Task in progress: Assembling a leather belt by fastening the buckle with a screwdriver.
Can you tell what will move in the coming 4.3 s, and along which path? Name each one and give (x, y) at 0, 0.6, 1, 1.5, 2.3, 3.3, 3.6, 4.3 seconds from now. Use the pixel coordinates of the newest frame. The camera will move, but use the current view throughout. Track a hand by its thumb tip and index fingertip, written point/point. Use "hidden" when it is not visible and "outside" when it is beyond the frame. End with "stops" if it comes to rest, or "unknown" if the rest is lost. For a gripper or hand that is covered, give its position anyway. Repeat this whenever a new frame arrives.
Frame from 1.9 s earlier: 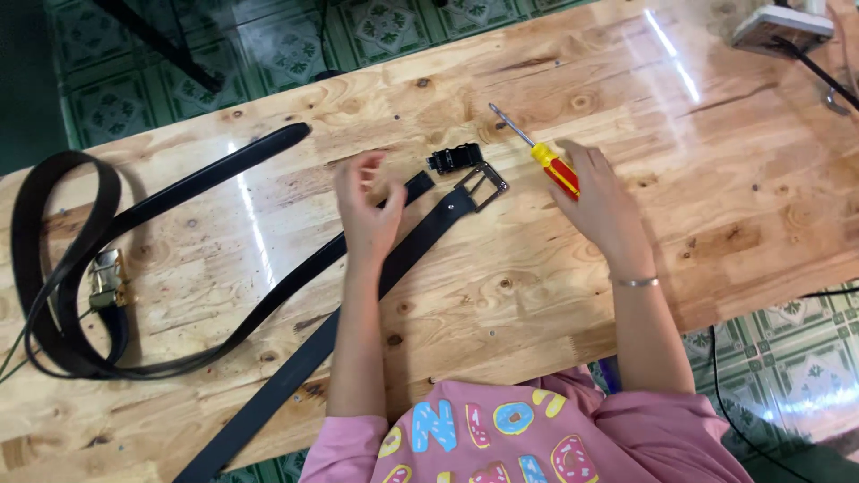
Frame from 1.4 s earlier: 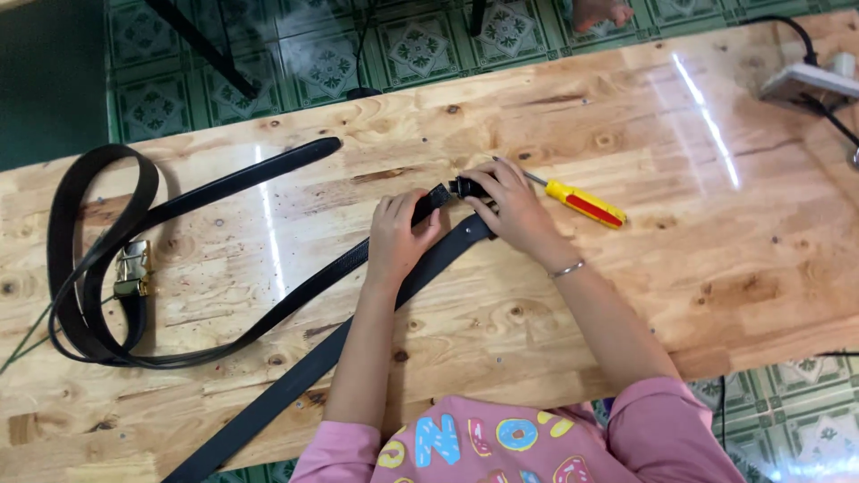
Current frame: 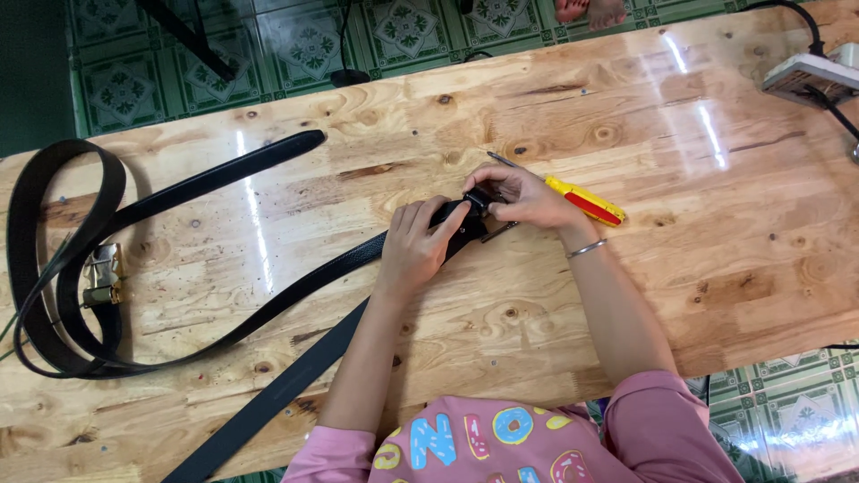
left hand: (448, 222)/(470, 200) (445, 216)/(464, 197) (450, 216)/(469, 199) (456, 218)/(471, 202) (455, 217)/(452, 193) (459, 226)/(446, 182) (461, 225)/(446, 182) (464, 222)/(451, 205)
right hand: (490, 213)/(467, 189) (478, 213)/(468, 187) (481, 217)/(471, 189) (485, 220)/(474, 191) (473, 219)/(470, 188) (480, 224)/(471, 196) (478, 226)/(468, 198) (470, 223)/(466, 179)

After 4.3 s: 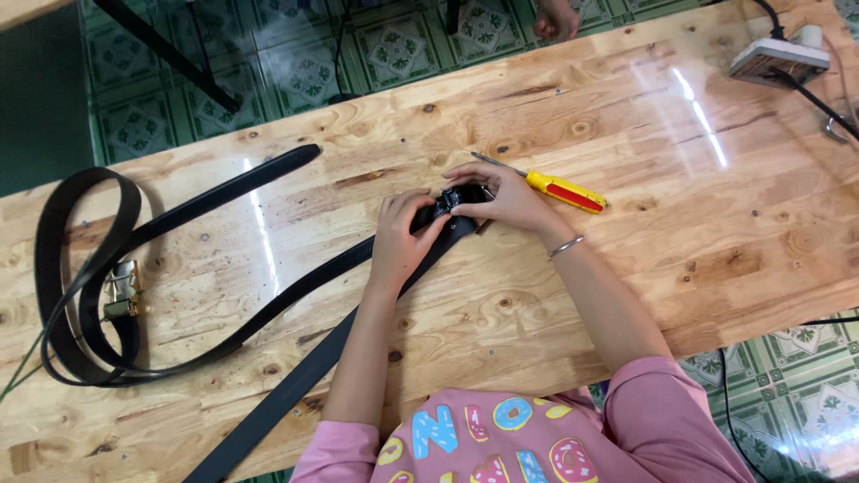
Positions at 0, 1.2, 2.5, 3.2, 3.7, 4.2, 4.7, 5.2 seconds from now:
yellow and red screwdriver: (550, 185) (550, 185) (551, 185) (539, 173) (544, 162) (507, 182) (567, 169) (558, 177)
black belt buckle: (464, 196) (461, 196) (458, 204) (436, 184) (437, 184) (439, 184) (447, 180) (449, 178)
long textured black belt strap: (282, 303) (284, 310) (285, 319) (301, 305) (321, 288) (333, 275) (289, 312) (284, 315)
left hand: (448, 215)/(434, 199) (453, 209)/(452, 189) (455, 220)/(448, 180) (437, 203)/(423, 181) (437, 209)/(421, 187) (443, 201)/(426, 177) (440, 201)/(416, 165) (481, 238)/(447, 212)
right hand: (455, 216)/(447, 175) (451, 214)/(444, 176) (557, 214)/(567, 180) (543, 192)/(554, 164) (551, 175)/(567, 159) (547, 187)/(535, 167) (606, 150)/(584, 144) (535, 190)/(558, 154)

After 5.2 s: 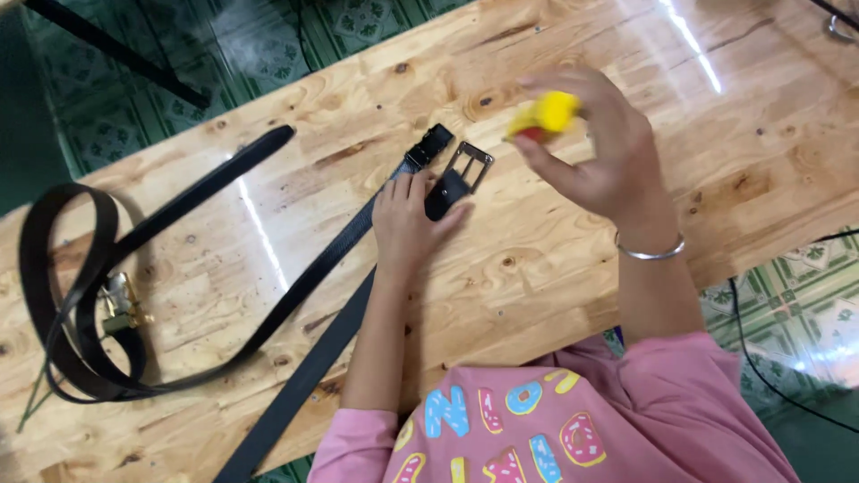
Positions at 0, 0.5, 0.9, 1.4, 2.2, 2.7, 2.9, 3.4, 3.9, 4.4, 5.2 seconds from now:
yellow and red screwdriver: (540, 118) (464, 165) (473, 158) (502, 148) (472, 150) (466, 144) (449, 154) (441, 153) (389, 170) (512, 114) (493, 137)
left hand: (469, 200)/(431, 178) (456, 191)/(428, 183) (472, 194)/(432, 162) (470, 185)/(438, 162) (470, 186)/(439, 159) (468, 191)/(440, 173) (455, 182)/(443, 155) (493, 166)/(483, 140) (479, 224)/(463, 206) (461, 191)/(430, 177) (458, 194)/(458, 185)
right hand: (516, 137)/(536, 91) (460, 190)/(459, 151) (465, 182)/(464, 143) (504, 167)/(495, 127) (466, 172)/(467, 136) (464, 169)/(457, 132) (468, 174)/(437, 132) (449, 172)/(424, 118) (385, 178)/(380, 146) (504, 104)/(513, 83) (465, 151)/(460, 119)

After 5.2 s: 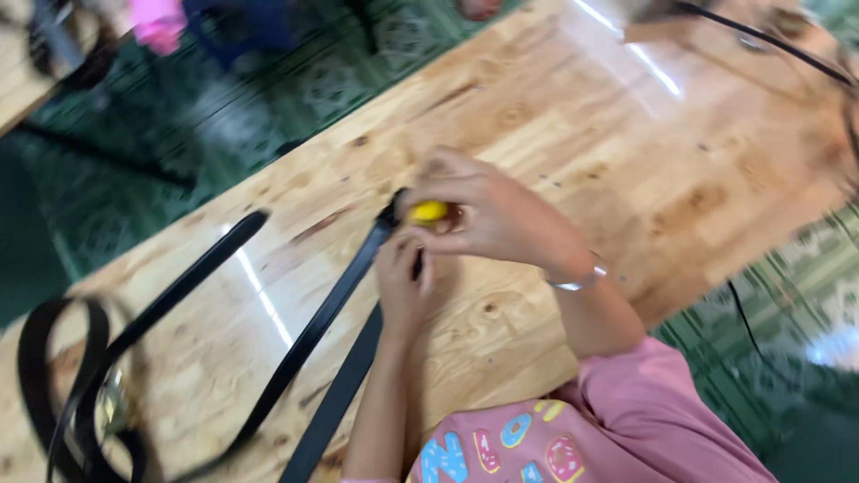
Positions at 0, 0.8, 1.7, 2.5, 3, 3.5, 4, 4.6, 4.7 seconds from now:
yellow and red screwdriver: (432, 213) (385, 234) (381, 229) (393, 216) (395, 227) stops
left hand: (427, 252)/(425, 244) (416, 251)/(414, 242) (418, 253)/(418, 238) (416, 254)/(416, 238) (397, 256)/(408, 228) (335, 242)/(376, 231) stops
right hand: (407, 231)/(398, 204) (380, 236)/(402, 194) (369, 256)/(345, 179) (378, 241)/(372, 190) (395, 247)/(366, 202) (390, 235)/(381, 199) (389, 238)/(378, 210) stops

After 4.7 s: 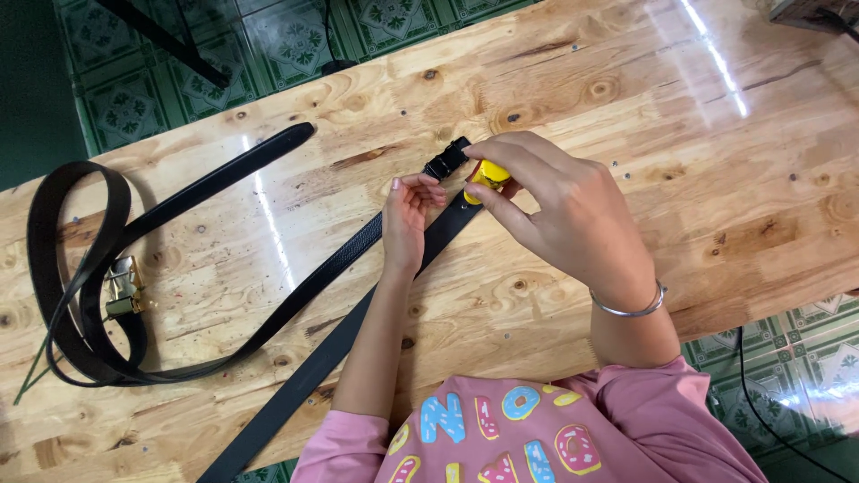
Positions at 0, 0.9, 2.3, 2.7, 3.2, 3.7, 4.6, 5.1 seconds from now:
yellow and red screwdriver: (486, 178) (484, 188) (475, 176) (474, 166) (488, 195) (479, 178) (455, 195) (486, 185)
left hand: (395, 180)/(432, 182) (395, 180)/(432, 182) (468, 205)/(472, 195) (469, 202)/(467, 196) (469, 211)/(471, 203) (451, 208)/(461, 190) (421, 201)/(433, 200) (422, 202)/(435, 201)
right hand: (475, 185)/(472, 149) (473, 198)/(470, 162) (464, 194)/(470, 133) (446, 179)/(483, 121) (454, 200)/(487, 183) (438, 190)/(477, 164) (434, 223)/(428, 168) (458, 229)/(452, 192)

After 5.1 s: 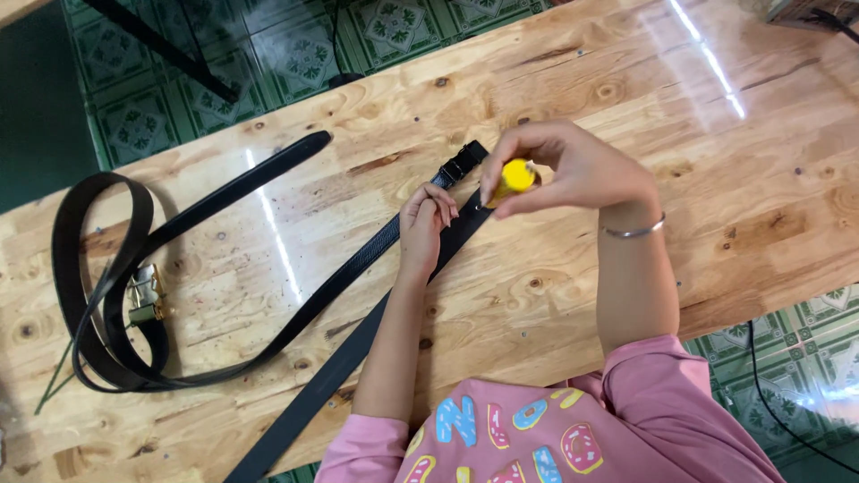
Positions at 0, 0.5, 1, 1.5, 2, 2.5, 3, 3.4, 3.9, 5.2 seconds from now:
yellow and red screwdriver: (513, 180) (503, 161) (477, 157) (489, 160) (512, 201) (509, 187) (503, 177) (499, 170) (493, 187) (507, 174)
right hand: (486, 223)/(480, 187) (494, 157)/(486, 135) (447, 164)/(444, 110) (488, 166)/(471, 125) (471, 208)/(498, 202) (508, 176)/(530, 149) (493, 180)/(508, 136) (480, 167)/(492, 129) (485, 196)/(468, 150) (506, 191)/(478, 152)

